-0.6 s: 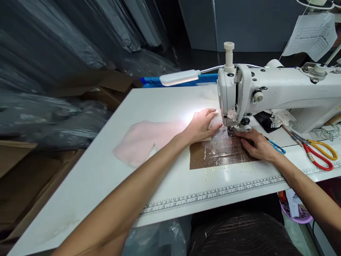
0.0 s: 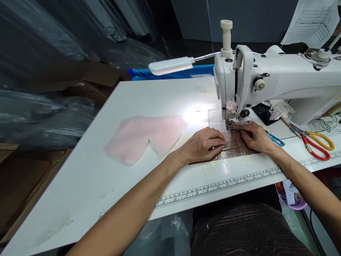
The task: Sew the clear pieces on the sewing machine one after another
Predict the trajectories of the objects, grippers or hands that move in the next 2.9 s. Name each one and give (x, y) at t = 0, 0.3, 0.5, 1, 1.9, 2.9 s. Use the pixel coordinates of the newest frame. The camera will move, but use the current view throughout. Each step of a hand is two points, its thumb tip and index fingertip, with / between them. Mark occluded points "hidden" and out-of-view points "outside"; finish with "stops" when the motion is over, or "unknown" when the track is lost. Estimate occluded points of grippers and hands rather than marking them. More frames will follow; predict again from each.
sheer clear fabric piece: (224, 137) (225, 136) (225, 137) (225, 135) (223, 128) (220, 123)
left hand: (224, 144)/(225, 145) (223, 142)/(223, 145) (224, 142)/(225, 146) (221, 147)/(224, 149) (222, 147)/(227, 138) (223, 142)/(225, 129)
right hand: (241, 131)/(233, 129) (235, 137)/(228, 131) (235, 140)/(226, 133) (234, 141)/(225, 136) (233, 140)/(226, 134) (236, 121)/(239, 131)

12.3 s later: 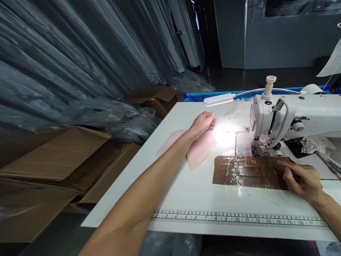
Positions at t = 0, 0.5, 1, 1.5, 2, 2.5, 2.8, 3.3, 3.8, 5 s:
sheer clear fabric piece: hidden (190, 147) (187, 150) (243, 225) (241, 172) (190, 149) (215, 155) (250, 174) (256, 175) (250, 168)
blue thread snips: (293, 173) (292, 171) (293, 170) (307, 174) stops
left hand: (215, 113)/(214, 118) (180, 136)/(181, 137) (179, 136)/(180, 136) (264, 220)/(268, 199) (229, 161)/(228, 151) (176, 132)/(174, 135) (217, 167)/(216, 170) (242, 165)/(241, 163) (206, 151)/(206, 154) (240, 152)/(236, 153)
right hand: (285, 166)/(274, 162) (284, 169)/(275, 166) (284, 167)/(277, 164) (258, 223)/(246, 178) (256, 177)/(250, 169) (237, 172)/(231, 169) (242, 185)/(234, 156) (263, 185)/(257, 174) (273, 181)/(266, 174) (255, 155)/(261, 159)

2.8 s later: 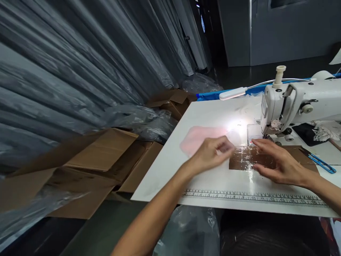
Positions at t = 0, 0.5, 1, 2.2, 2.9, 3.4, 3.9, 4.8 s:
sheer clear fabric piece: (230, 141) (262, 158) (268, 158) (261, 154) (261, 153) (268, 153) (261, 155) (257, 155)
left hand: (233, 151)/(232, 153) (254, 150)/(253, 150) (221, 140)/(221, 143) (252, 140)/(248, 141) (248, 137)/(242, 139) (267, 176)/(270, 154) (255, 141)/(251, 150) (252, 153)/(247, 145)
right hand: (255, 165)/(247, 141) (274, 168)/(268, 160) (284, 161)/(276, 158) (266, 142)/(272, 146) (268, 138)/(268, 144) (275, 149)/(275, 146) (264, 151)/(266, 149) (269, 153)/(260, 148)

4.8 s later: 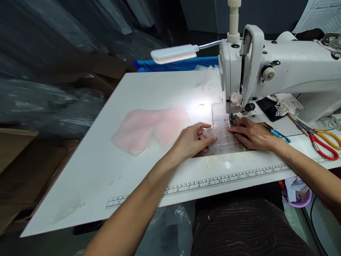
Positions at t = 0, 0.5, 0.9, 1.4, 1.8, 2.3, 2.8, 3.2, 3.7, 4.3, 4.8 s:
left hand: (217, 138)/(213, 128) (219, 138)/(214, 129) (219, 139)/(214, 130) (219, 139)/(214, 129) (220, 141)/(212, 129) (228, 136)/(228, 136) (227, 126)/(230, 124) (227, 129)/(229, 125) stops
right hand: (235, 135)/(227, 130) (237, 136)/(228, 136) (240, 141)/(229, 141) (242, 137)/(230, 137) (241, 143)/(230, 145) (240, 143)/(230, 144) (238, 135)/(230, 133) stops

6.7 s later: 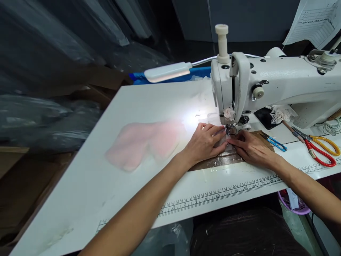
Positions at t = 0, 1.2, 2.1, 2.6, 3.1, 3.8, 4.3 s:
left hand: (226, 141)/(226, 134) (227, 151)/(228, 149) (225, 153)/(228, 150) (224, 147)/(227, 148) (224, 146)/(228, 146) (228, 148)/(228, 149) (226, 148)/(227, 150)
right hand: (235, 146)/(227, 142) (238, 137)/(233, 138) (235, 142)/(227, 136) (230, 153)/(226, 146) (233, 147)/(229, 149) (236, 142)/(228, 138) (236, 144)/(226, 140)

